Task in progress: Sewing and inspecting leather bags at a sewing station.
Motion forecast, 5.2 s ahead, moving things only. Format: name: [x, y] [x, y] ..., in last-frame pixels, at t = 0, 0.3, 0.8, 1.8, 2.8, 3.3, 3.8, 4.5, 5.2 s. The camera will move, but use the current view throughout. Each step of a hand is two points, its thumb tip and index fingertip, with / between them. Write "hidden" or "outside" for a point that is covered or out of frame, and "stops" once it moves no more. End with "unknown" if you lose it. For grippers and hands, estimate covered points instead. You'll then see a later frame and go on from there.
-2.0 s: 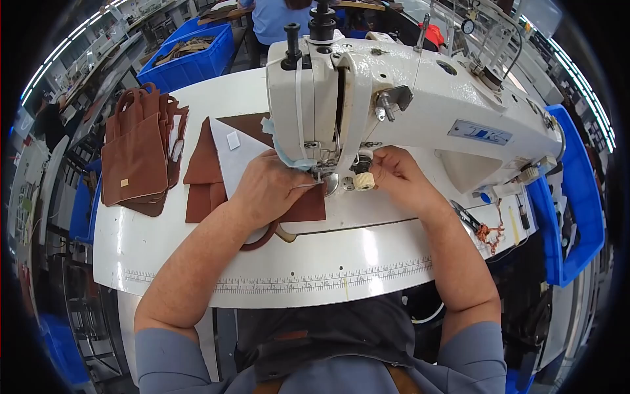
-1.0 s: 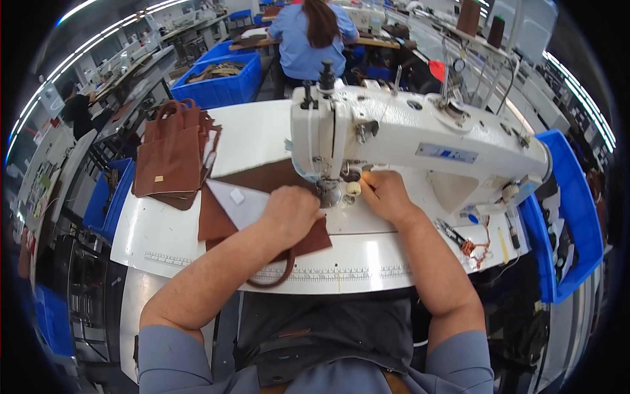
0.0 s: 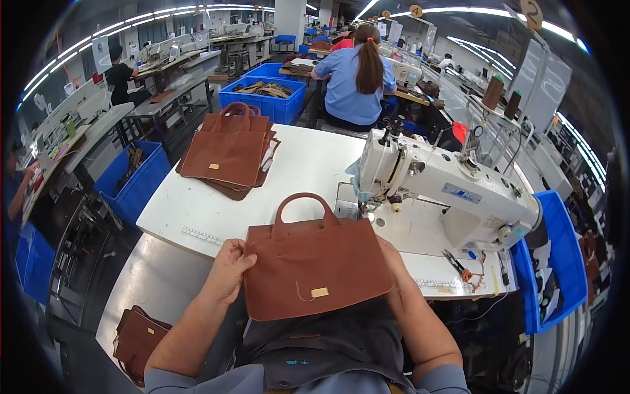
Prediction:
brown leather bag with handles and white lining: [315, 266] [312, 268] [305, 258] [325, 290] [339, 290] [332, 288] [295, 291] [317, 285] [317, 286]
left hand: [254, 254]/[246, 245] [250, 271]/[241, 258] [353, 321]/[345, 287] [339, 257]/[329, 252] [338, 266]/[327, 265] [327, 264]/[329, 259] [285, 274]/[267, 260] [306, 266]/[298, 251] [301, 263]/[308, 246]
right hand: [369, 232]/[353, 233] [361, 230]/[347, 236] [343, 238]/[344, 228] [346, 262]/[347, 259] [361, 274]/[373, 277] [347, 265]/[347, 265] [288, 257]/[287, 254] [329, 262]/[332, 255] [326, 260]/[329, 253]

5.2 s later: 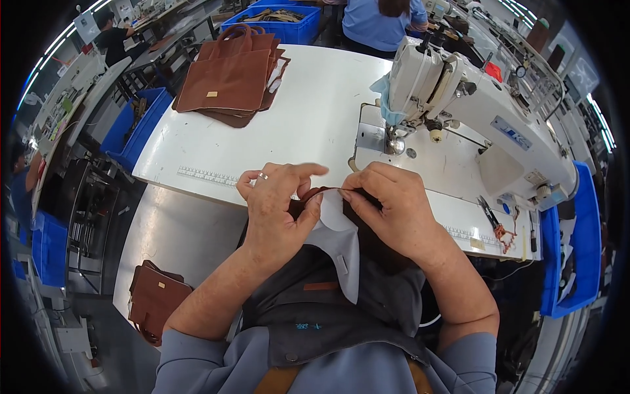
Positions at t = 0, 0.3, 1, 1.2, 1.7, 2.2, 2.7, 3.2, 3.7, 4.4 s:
brown leather bag with handles and white lining: [335, 231] [334, 228] [301, 194] [314, 194] [317, 192] [313, 188] [328, 184] [335, 166] stops
left hand: [316, 200]/[324, 178] [319, 197]/[318, 192] [346, 164]/[347, 165] [356, 172]/[358, 170] [366, 176]/[367, 167] [343, 194]/[356, 185] [362, 170]/[375, 158] [369, 153]/[376, 145] [370, 152]/[381, 143] [371, 149]/[380, 143]
right hand: [347, 198]/[351, 189] [345, 189]/[349, 182] [342, 185]/[354, 178] [364, 202]/[363, 185] [367, 215]/[361, 192] [365, 213]/[362, 192] [381, 193]/[378, 174] [384, 178]/[382, 159] [385, 177]/[384, 158] [387, 177]/[390, 161]

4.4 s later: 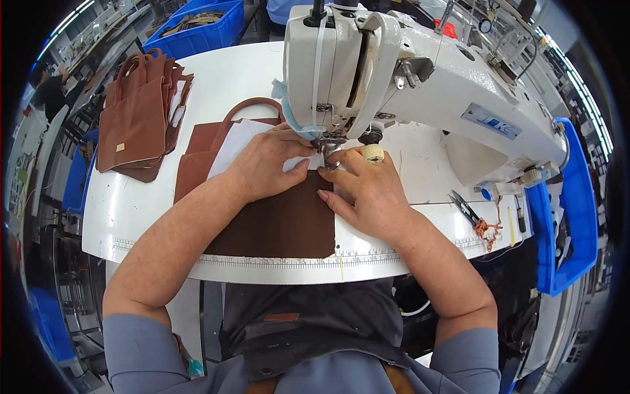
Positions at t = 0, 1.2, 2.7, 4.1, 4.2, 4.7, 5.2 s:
brown leather bag with handles and white lining: [261, 195] [250, 155] [232, 216] [248, 254] [249, 255] [251, 260] [236, 249]
left hand: [302, 165]/[312, 153] [301, 176]/[311, 159] [300, 260]/[295, 219] [295, 329]/[284, 322] [297, 338]/[296, 319] [296, 269]/[268, 225] [303, 283]/[249, 274]
right hand: [327, 197]/[328, 176] [331, 181]/[333, 160] [339, 176]/[337, 162] [318, 220]/[311, 194] [315, 222]/[307, 193] [322, 229]/[324, 202] [305, 274]/[315, 263]

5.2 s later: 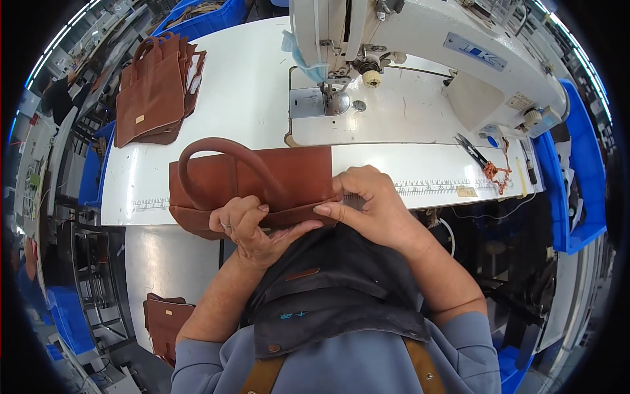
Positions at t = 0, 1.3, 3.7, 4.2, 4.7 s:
brown leather bag with handles and white lining: [254, 189] [252, 192] [272, 227] [261, 218] [182, 247]
left hand: [320, 225]/[267, 208] [317, 227]/[267, 215] [235, 212]/[220, 195] [231, 187]/[214, 174] [150, 258]/[145, 246]
right hand: [321, 210]/[331, 199] [325, 216]/[329, 204] [319, 214]/[315, 198] [321, 193]/[319, 189] [389, 165]/[382, 158]

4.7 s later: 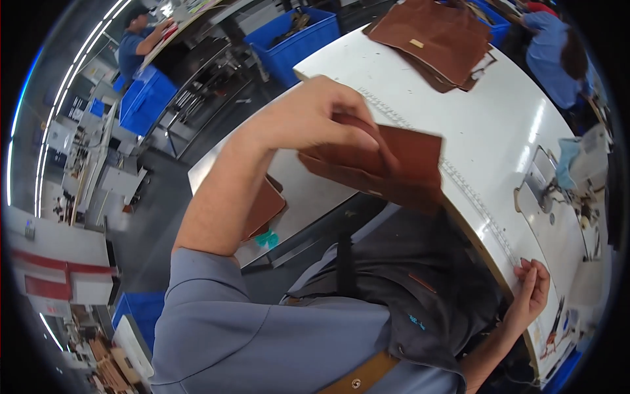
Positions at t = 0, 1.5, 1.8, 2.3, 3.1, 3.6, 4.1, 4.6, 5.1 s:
brown leather bag with handles and white lining: [379, 165] [228, 182] [228, 182] [228, 182] hidden hidden hidden hidden hidden
brown leather bag with handles and white lining: [431, 34] [431, 34] [431, 34] [427, 45] [419, 4] [456, 207] [470, 286] [469, 263] [505, 250]
left hand: [366, 146]/[365, 131] [350, 88]/[348, 83] [453, 40]/[443, 30] [465, 28]/[453, 11] outside [481, 278]/[469, 254] [469, 343]/[480, 326] [507, 215]/[505, 196] [534, 211]/[534, 204]
right hand: [532, 269]/[531, 260] [506, 245]/[508, 239] [496, 243]/[506, 228] [482, 159]/[484, 133] [439, 69]/[445, 54] [513, 165]/[494, 164] [510, 236]/[520, 227] [521, 220]/[529, 217] [532, 224]/[538, 218]

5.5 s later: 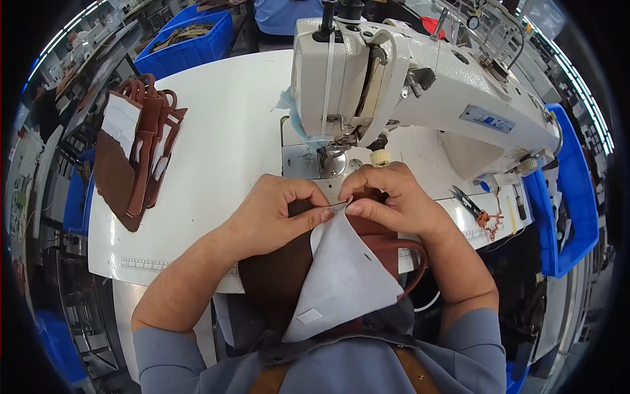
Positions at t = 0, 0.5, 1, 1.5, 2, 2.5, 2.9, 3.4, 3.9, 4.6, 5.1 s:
brown leather bag with handles and white lining: [325, 266] [342, 307] [355, 328] [355, 308] [351, 307] [345, 308] [338, 289] [324, 252] [325, 241] [322, 243] [318, 240]
left hand: [329, 216]/[324, 216] [344, 231]/[335, 226] [356, 263]/[358, 255] [355, 267]/[353, 254] [342, 276]/[335, 270] [339, 282]/[329, 281] [334, 249]/[317, 245] [318, 172]/[309, 160] [313, 159]/[309, 153] [311, 156]/[309, 151] [308, 151]/[308, 144]
right hand: [346, 212]/[348, 198] [362, 231]/[378, 220] [384, 272]/[395, 255] [378, 267]/[389, 255] [375, 273]/[388, 263] [374, 281]/[385, 277] [364, 244]/[369, 238] [345, 174]/[344, 170] [347, 175]/[337, 168] [348, 173]/[339, 166] [345, 166]/[350, 161]

